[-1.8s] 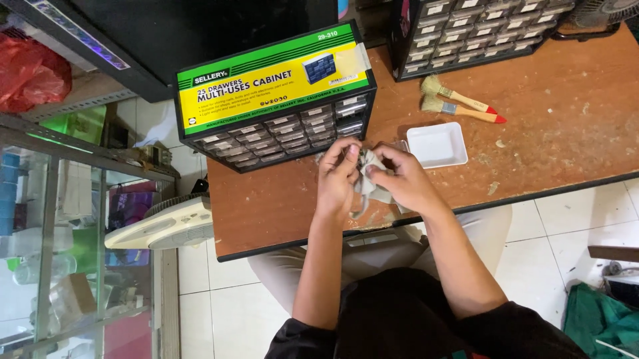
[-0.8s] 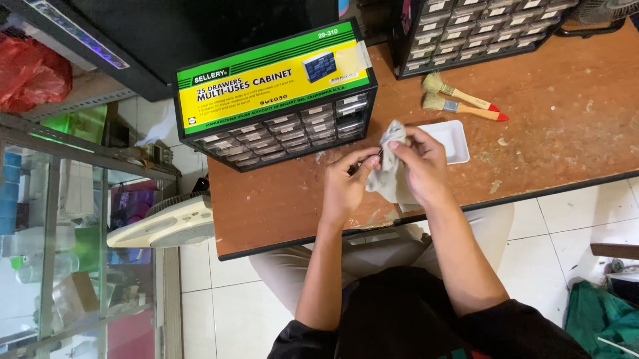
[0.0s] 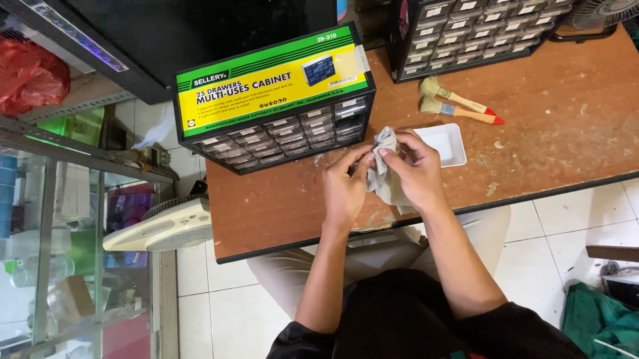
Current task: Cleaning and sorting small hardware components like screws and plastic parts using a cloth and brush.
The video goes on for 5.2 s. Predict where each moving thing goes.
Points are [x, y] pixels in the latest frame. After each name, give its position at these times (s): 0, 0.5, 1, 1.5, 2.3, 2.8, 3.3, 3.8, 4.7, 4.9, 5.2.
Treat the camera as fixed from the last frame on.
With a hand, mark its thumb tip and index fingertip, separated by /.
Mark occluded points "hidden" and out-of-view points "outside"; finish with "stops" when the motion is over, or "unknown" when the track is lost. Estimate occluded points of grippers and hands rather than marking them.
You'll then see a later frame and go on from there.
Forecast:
grey cleaning cloth: [385, 168] [381, 171] [382, 161] [383, 168] [386, 170] [409, 157] [424, 159] [415, 164] [412, 166] [412, 166] [398, 175]
left hand: [371, 153]/[374, 145] [369, 158]/[372, 148] [362, 147]/[366, 142] [364, 156]/[367, 151] [356, 140]/[360, 137] [371, 158]/[361, 153] [357, 146]/[354, 142] [356, 165]/[353, 155] [360, 167]/[360, 164] [362, 167]/[365, 159] [347, 156]/[354, 133]
right hand: [378, 153]/[381, 143] [373, 153]/[376, 140] [373, 137]/[378, 126] [374, 143]/[379, 134] [385, 152]/[389, 147] [435, 131]/[436, 123] [458, 134]/[457, 126] [444, 137]/[443, 131] [438, 137]/[437, 133] [437, 137]/[436, 134] [402, 147]/[402, 140]

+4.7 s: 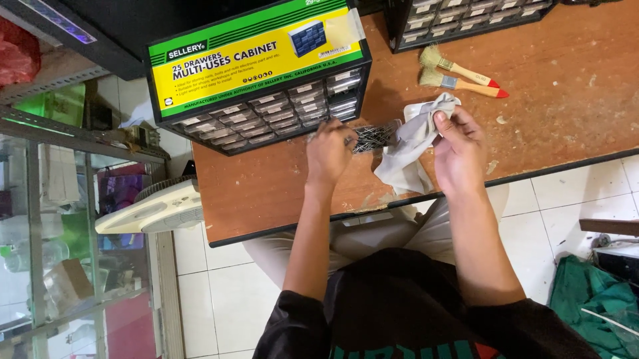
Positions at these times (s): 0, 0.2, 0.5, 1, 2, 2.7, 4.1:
grey cleaning cloth: [410, 145] [409, 145] [393, 157] [368, 169] [372, 206] [371, 179] [378, 171]
left hand: [355, 145]/[355, 142] [358, 145]/[361, 137] [341, 134]/[348, 109] [367, 130]/[371, 118] [357, 155]/[357, 140] [361, 156]/[345, 143] [381, 137]/[375, 136]
right hand: [439, 112]/[438, 108] [438, 112]/[437, 110] [400, 123]/[400, 116] [371, 138]/[370, 137] [393, 138]/[391, 135] [387, 136]/[388, 131] [383, 139]/[379, 129]

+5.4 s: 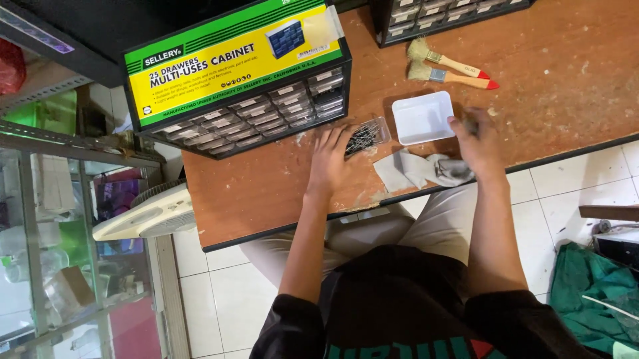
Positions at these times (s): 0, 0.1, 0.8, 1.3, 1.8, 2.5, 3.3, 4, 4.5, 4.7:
clear drawer of nails: [363, 139] [357, 142] [330, 150] [321, 154] [323, 152] [322, 151] [297, 163] [334, 126] [336, 117] [336, 114]
white plastic tray: [423, 118] [423, 117] [386, 123] [383, 124] [378, 129] [399, 96] stops
left hand: [365, 155]/[357, 127] [362, 159]/[348, 130] [337, 164]/[311, 144] [331, 166]/[303, 150] [329, 167]/[304, 147] [329, 166]/[304, 149] [312, 173]/[276, 169] [352, 152]/[313, 126] [352, 144]/[316, 119] [348, 140]/[314, 115]
right hand: [450, 117]/[467, 110] [448, 122]/[457, 116] [408, 131]/[414, 115] [410, 127]/[411, 116] [401, 135]/[406, 133] [409, 124]/[420, 98] [325, 174]/[329, 148] [353, 117]/[349, 104] [351, 104]/[344, 95] [352, 105]/[347, 96]

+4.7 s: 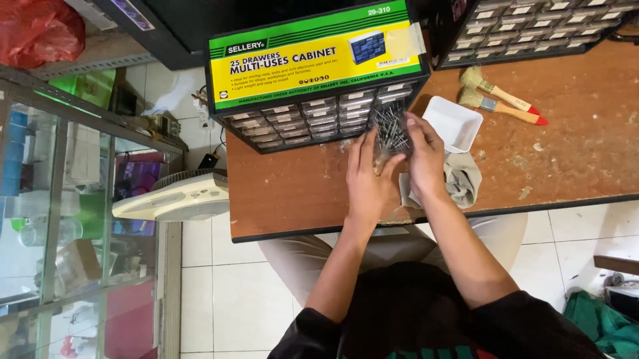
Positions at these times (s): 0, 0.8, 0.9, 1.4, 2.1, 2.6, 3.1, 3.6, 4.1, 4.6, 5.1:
clear drawer of nails: [391, 129] [389, 134] [391, 134] [401, 145] [388, 150] [393, 136] [394, 129] [390, 127] [390, 112] [393, 98] [393, 98]
left hand: [402, 155]/[373, 126] [372, 138]/[361, 124] [379, 134]/[364, 115] [365, 128]/[370, 130] [404, 186]/[365, 156] [421, 163]/[373, 145] [422, 154]/[374, 135] [409, 156]/[372, 130] [372, 138]/[364, 126] [318, 132]/[322, 119] [303, 131]/[307, 107]
right hand: [409, 122]/[404, 112] [404, 154]/[409, 137] [411, 153]/[415, 137] [428, 143]/[421, 135] [407, 136]/[403, 120] [409, 123]/[406, 113] [412, 123]/[404, 108] [409, 131]/[404, 116] [387, 121]/[417, 97] [351, 138]/[359, 121] [368, 110]/[351, 98]

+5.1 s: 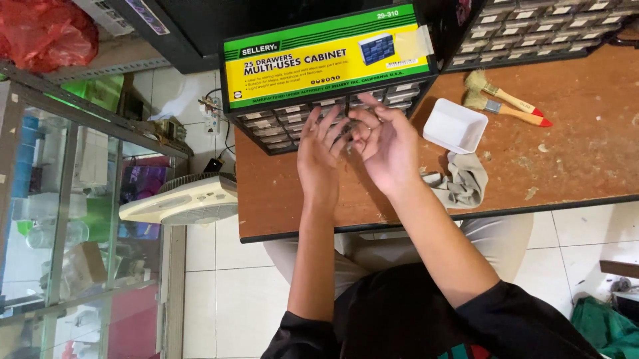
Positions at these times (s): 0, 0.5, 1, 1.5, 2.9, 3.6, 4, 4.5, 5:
grey cleaning cloth: [460, 182] [460, 182] [460, 182] [460, 182] [449, 176] [417, 164] [416, 165] [377, 184] [377, 184]
clear plastic drawer: [367, 101] [375, 115] [376, 126] [383, 128] [488, 130] [476, 121] [507, 103] [434, 162] [434, 150]
small blue plastic parts: hidden [372, 103] [376, 115] [385, 117] [495, 120] [481, 112] [476, 128] stops
left hand: [315, 131]/[318, 108] [323, 124]/[326, 105] [360, 136]/[346, 112] [372, 133]/[351, 112] [427, 193]/[431, 174] [381, 170]/[383, 160] [380, 172]/[384, 161] [345, 176]/[350, 179] [345, 169]/[351, 176]
right hand: [378, 110]/[362, 98] [386, 141]/[377, 142] [374, 159]/[363, 178] [389, 151]/[413, 128] [500, 148]/[499, 120] [474, 141]/[473, 127] [508, 135]/[523, 121] [448, 178]/[453, 172] [444, 163]/[452, 167]

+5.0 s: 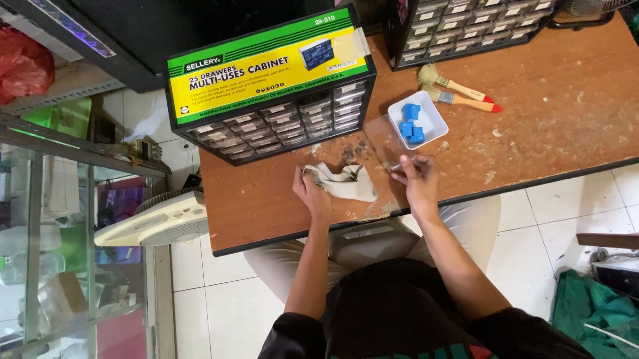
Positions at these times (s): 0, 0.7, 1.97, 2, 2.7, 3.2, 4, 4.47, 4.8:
grey cleaning cloth: [342, 182] [335, 182] [395, 137] [392, 135] [358, 144] [352, 139] [358, 126] [353, 139] [361, 149]
left hand: [310, 171]/[316, 177] [297, 154]/[301, 153] [363, 131]/[360, 120] [361, 127]/[360, 114] [341, 125]/[355, 113] [330, 115]/[342, 105] [323, 110]/[324, 103] [328, 107]/[346, 105] [332, 118]/[354, 115]
right hand: [404, 155]/[414, 159] [381, 175]/[377, 167] [415, 151]/[409, 128] [412, 154]/[410, 129] [372, 154]/[373, 135] [368, 137]/[374, 115] [372, 119]/[380, 106] [403, 112]/[403, 68] [373, 147]/[378, 137]

